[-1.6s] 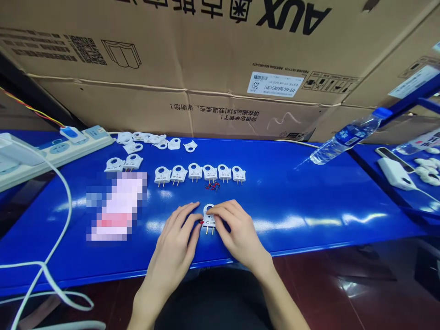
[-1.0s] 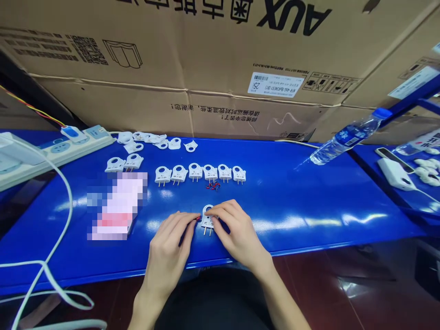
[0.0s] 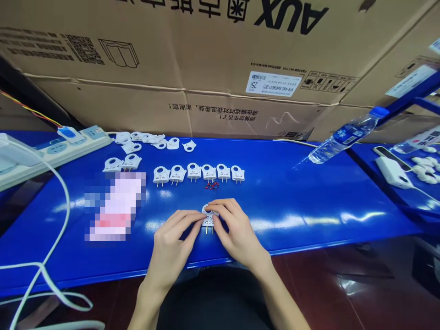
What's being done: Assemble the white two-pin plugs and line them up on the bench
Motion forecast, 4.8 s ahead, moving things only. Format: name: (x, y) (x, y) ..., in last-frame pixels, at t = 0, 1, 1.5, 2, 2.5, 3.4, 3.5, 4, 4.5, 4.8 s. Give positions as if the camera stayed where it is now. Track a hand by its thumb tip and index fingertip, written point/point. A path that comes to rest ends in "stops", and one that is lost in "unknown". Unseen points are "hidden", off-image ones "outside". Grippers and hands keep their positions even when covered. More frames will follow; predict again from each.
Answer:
white two-pin plug: (208, 218) (208, 218) (208, 217) (207, 217) (209, 218) (253, 181) (251, 179) stops
white two-pin plug: (238, 173) (238, 173) (238, 173) (238, 173) (238, 173) (238, 173) (238, 173) (238, 173) (213, 209) (209, 213)
left hand: (200, 220)/(207, 218) (202, 217)/(204, 213) (200, 217)/(205, 215) (192, 216)/(201, 215) (190, 215)/(198, 215) (190, 217)/(198, 215) (191, 217)/(198, 215) (192, 217)/(199, 213) (201, 219)/(200, 212) (205, 220)/(202, 211)
right hand: (215, 216)/(203, 210) (215, 215)/(205, 208) (215, 215)/(205, 210) (216, 215)/(207, 216) (208, 226)/(208, 223) (257, 184)/(256, 184) (256, 182)/(255, 182) (246, 181)/(242, 173) (220, 212)/(216, 209) (223, 200)/(213, 189)

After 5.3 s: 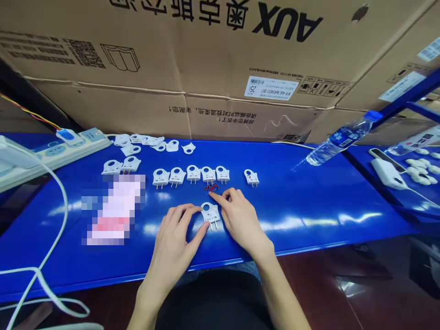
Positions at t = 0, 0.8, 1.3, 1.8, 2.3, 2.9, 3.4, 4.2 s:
short red wire: hidden hidden hidden (194, 218) (197, 218) (198, 216) (205, 214) (205, 216)
left hand: (205, 221)/(203, 211) (201, 222)/(203, 213) (196, 218)/(200, 210) (186, 219)/(192, 211) (190, 219)/(195, 215) (194, 216)/(197, 216) (202, 218)/(205, 216) (201, 218)/(205, 217)
right hand: (225, 205)/(211, 192) (219, 210)/(212, 212) (214, 215)/(204, 214) (213, 215)/(206, 215) (213, 215)/(206, 216) (214, 215)/(206, 216) (214, 214)/(207, 210) (214, 214)/(208, 212)

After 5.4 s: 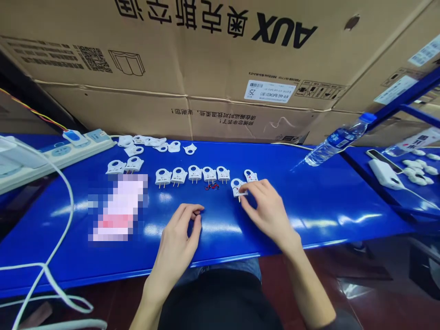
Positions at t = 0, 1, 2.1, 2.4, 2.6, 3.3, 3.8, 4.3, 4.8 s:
white two-pin plug: (238, 187) hidden (238, 174) stops
white two-pin plug: (223, 173) (224, 175) (210, 204) stops
short red wire: hidden hidden (218, 190) (218, 194) (213, 197) (209, 204) stops
right hand: (243, 196)/(239, 195) (229, 182)/(225, 176) (224, 196)/(219, 191) (222, 195)/(218, 195) (218, 199)/(213, 197) (211, 208)/(208, 207) stops

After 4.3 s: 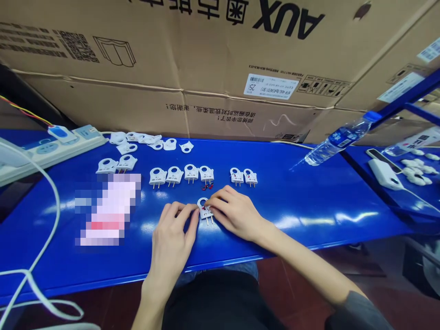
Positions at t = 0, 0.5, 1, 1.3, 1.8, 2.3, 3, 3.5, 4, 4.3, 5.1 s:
white two-pin plug: (205, 209) (205, 209) (206, 209) (205, 209) (205, 208) (206, 209) (206, 209) (207, 209) (207, 209) (208, 208) (218, 188)
right hand: (210, 209)/(206, 205) (209, 208)/(205, 206) (209, 209)/(205, 206) (209, 209)/(204, 206) (208, 209)/(204, 206) (207, 208)/(205, 205) (208, 204)/(209, 206) (207, 205)/(209, 205) (213, 204)/(206, 204) (210, 208)/(210, 202) (223, 196)/(219, 188)

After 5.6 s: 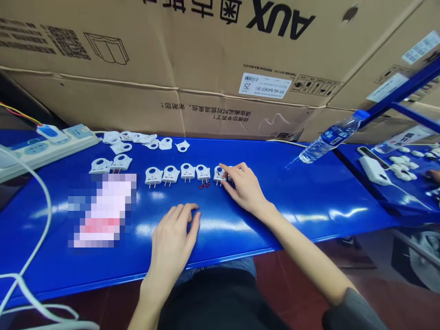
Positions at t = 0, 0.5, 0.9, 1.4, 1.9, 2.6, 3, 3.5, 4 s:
white two-pin plug: (203, 172) (203, 172) (203, 172) (202, 173) (200, 183) (198, 196) (195, 199) (196, 200) (189, 197)
left hand: (198, 213)/(198, 210) (197, 213)/(198, 210) (198, 213)/(199, 209) (198, 213)/(198, 210) (197, 212)/(197, 206) (195, 210)/(196, 197) (194, 211)/(194, 203) (195, 210)/(195, 204) (189, 208)/(188, 202)
right hand: (222, 181)/(218, 166) (221, 181)/(216, 170) (222, 177)/(217, 164) (208, 184)/(203, 174) (203, 191)/(200, 187) (215, 188)/(210, 183) (210, 192)/(209, 192) (207, 193)/(204, 192) (203, 200)/(199, 197)

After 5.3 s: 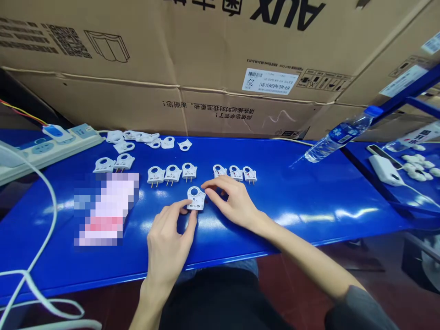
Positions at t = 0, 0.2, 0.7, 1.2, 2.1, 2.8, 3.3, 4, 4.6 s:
white two-pin plug: (196, 198) (199, 199) (201, 201) (201, 201) (200, 200) (194, 197) (196, 191) (203, 176) (205, 173)
short red wire: (201, 188) (202, 189) (202, 194) (200, 199) (198, 200) (191, 197) (193, 192) hidden hidden
left hand: (195, 210)/(193, 202) (197, 211)/(196, 203) (197, 212)/(198, 202) (198, 212)/(199, 202) (198, 211)/(197, 202) (193, 209)/(184, 197) (195, 209)/(188, 194) (195, 210)/(194, 200) (194, 204)/(193, 191)
right hand: (208, 189)/(202, 189) (207, 190)/(201, 190) (207, 192)/(202, 194) (205, 199)/(204, 195) (206, 195)/(203, 195) (201, 206)/(199, 203) (204, 199)/(203, 197) (209, 181)/(209, 180) (204, 194)/(203, 193)

